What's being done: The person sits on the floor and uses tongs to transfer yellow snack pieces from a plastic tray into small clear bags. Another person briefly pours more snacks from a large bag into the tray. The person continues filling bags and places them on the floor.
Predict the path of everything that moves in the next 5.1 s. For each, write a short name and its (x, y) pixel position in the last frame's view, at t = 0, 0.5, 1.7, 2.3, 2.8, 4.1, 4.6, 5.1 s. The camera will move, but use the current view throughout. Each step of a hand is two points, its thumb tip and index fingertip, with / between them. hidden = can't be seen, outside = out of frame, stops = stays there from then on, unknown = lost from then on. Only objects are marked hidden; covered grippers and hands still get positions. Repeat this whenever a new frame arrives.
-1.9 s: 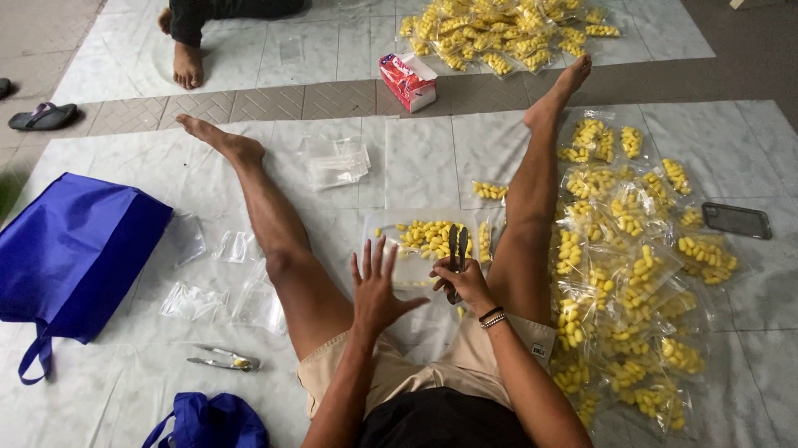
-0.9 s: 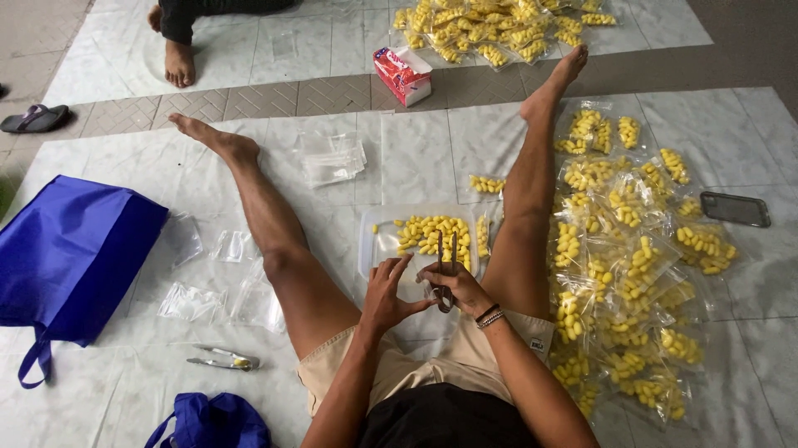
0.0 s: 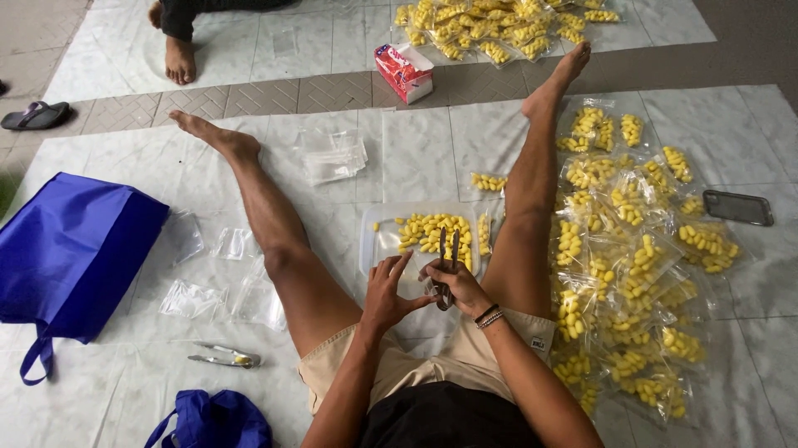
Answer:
metal tongs: (448, 265) (447, 264) (422, 280) (434, 268) (454, 265) (445, 290) (442, 281) (441, 249)
small clear plastic bag: (418, 279) (417, 277) (415, 301) (420, 294) (425, 285) (429, 293) (407, 282) (368, 264)
left hand: (435, 302)/(412, 250) (431, 301)/(410, 250) (413, 293)/(406, 303) (423, 286)/(411, 288) (434, 307)/(422, 258) (447, 310)/(440, 267) (426, 295)/(410, 257) (381, 258)/(360, 245)
right hand: (423, 265)/(421, 268) (420, 272)/(419, 267) (412, 298)/(423, 302) (423, 284)/(425, 284) (434, 280)/(433, 277) (452, 301)/(446, 285) (453, 295)/(451, 278) (435, 257)/(443, 249)

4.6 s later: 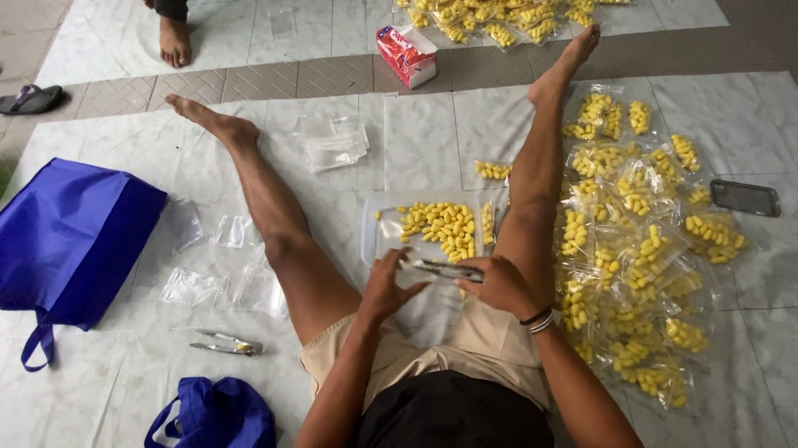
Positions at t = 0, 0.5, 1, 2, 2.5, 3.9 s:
metal tongs: (445, 270) (444, 238) (437, 237) (426, 240) (420, 234) (411, 240)
small clear plastic bag: (410, 271) (370, 253) stops
left hand: (429, 284)/(413, 246) (384, 246)/(362, 234) (392, 251)/(367, 236) (392, 250)/(359, 236) (388, 254)/(360, 235) (385, 260)/(364, 235)
right hand: (456, 284)/(454, 268) (438, 246)/(446, 238) (435, 244)/(442, 241) (429, 251)/(431, 241) (424, 241)/(426, 230) (423, 244)/(419, 230)

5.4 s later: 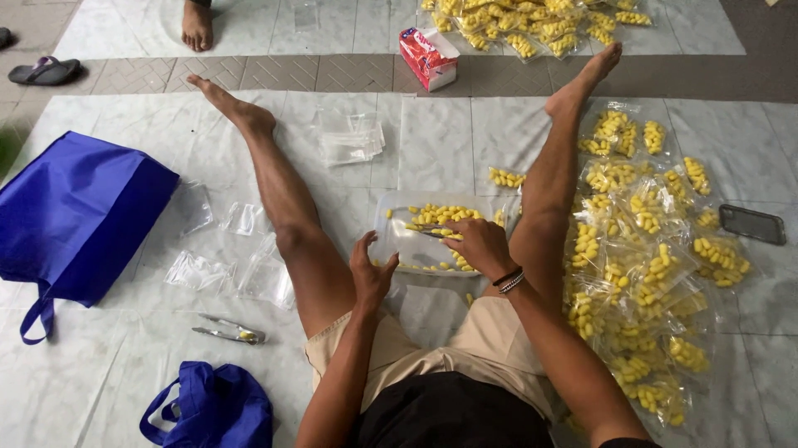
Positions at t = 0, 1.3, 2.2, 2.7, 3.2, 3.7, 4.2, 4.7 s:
metal tongs: (434, 230) (430, 222) (429, 222) (417, 222) (420, 223) (418, 229) (411, 219) (409, 219)
right hand: (445, 238)/(445, 225) (435, 230)/(437, 218) (435, 233)/(439, 228) (421, 235)/(423, 217) (423, 231)/(427, 224) (429, 238)/(428, 221) (413, 227)/(422, 221) (410, 227)/(418, 221)

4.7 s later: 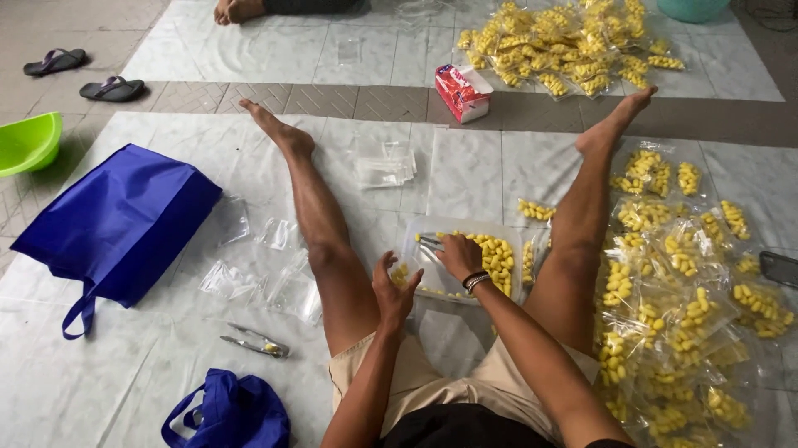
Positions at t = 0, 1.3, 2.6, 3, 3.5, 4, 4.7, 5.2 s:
metal tongs: (434, 245) (463, 242) (477, 244) (502, 254) (470, 264) (469, 272) (481, 271) (477, 280)
small clear plastic bag: (400, 273) (404, 271) (418, 281) (434, 293) (448, 305) (447, 315) (452, 309) (454, 316)
left hand: (422, 271)/(391, 251) (425, 271)/(393, 249) (417, 264)/(411, 260) (440, 264)/(440, 266) (452, 278)/(447, 279) (449, 288)/(446, 289) (447, 286)/(440, 286) (453, 297)/(450, 296)
right hand: (435, 253)/(443, 247) (459, 252)/(466, 246) (483, 250)/(479, 254) (485, 265)/(486, 264) (448, 283)/(451, 279) (453, 288)/(455, 289) (462, 287)/(466, 286) (454, 293)/(460, 295)

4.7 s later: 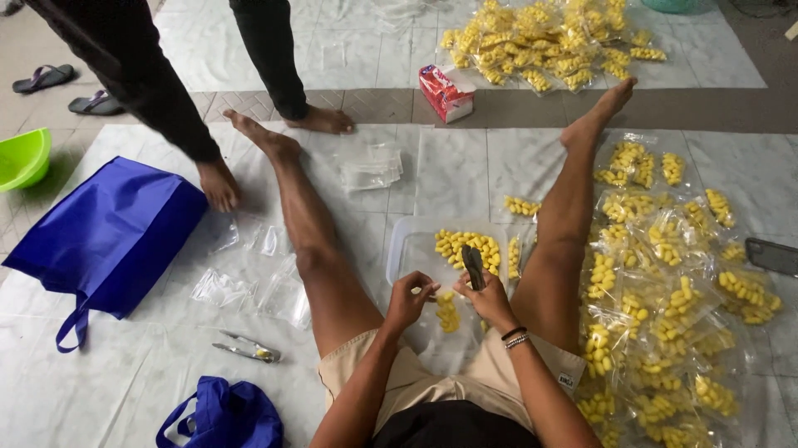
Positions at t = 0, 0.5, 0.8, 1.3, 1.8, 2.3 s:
metal tongs: (474, 269) (470, 278) (466, 277) (478, 284) (486, 281) (492, 275)
small clear plastic bag: (446, 309) (448, 315) (437, 297) (438, 289) (445, 285) (449, 284)
left hand: (440, 285)/(434, 286) (446, 296)/(444, 296) (424, 273)/(423, 275) (413, 268)/(414, 270) (420, 270)/(419, 273) (421, 273)/(421, 277)
right hand: (455, 286)/(459, 285) (447, 292)/(453, 294) (446, 292)/(453, 288) (453, 296)/(467, 309) (467, 285)/(468, 288) (469, 280)/(474, 280)

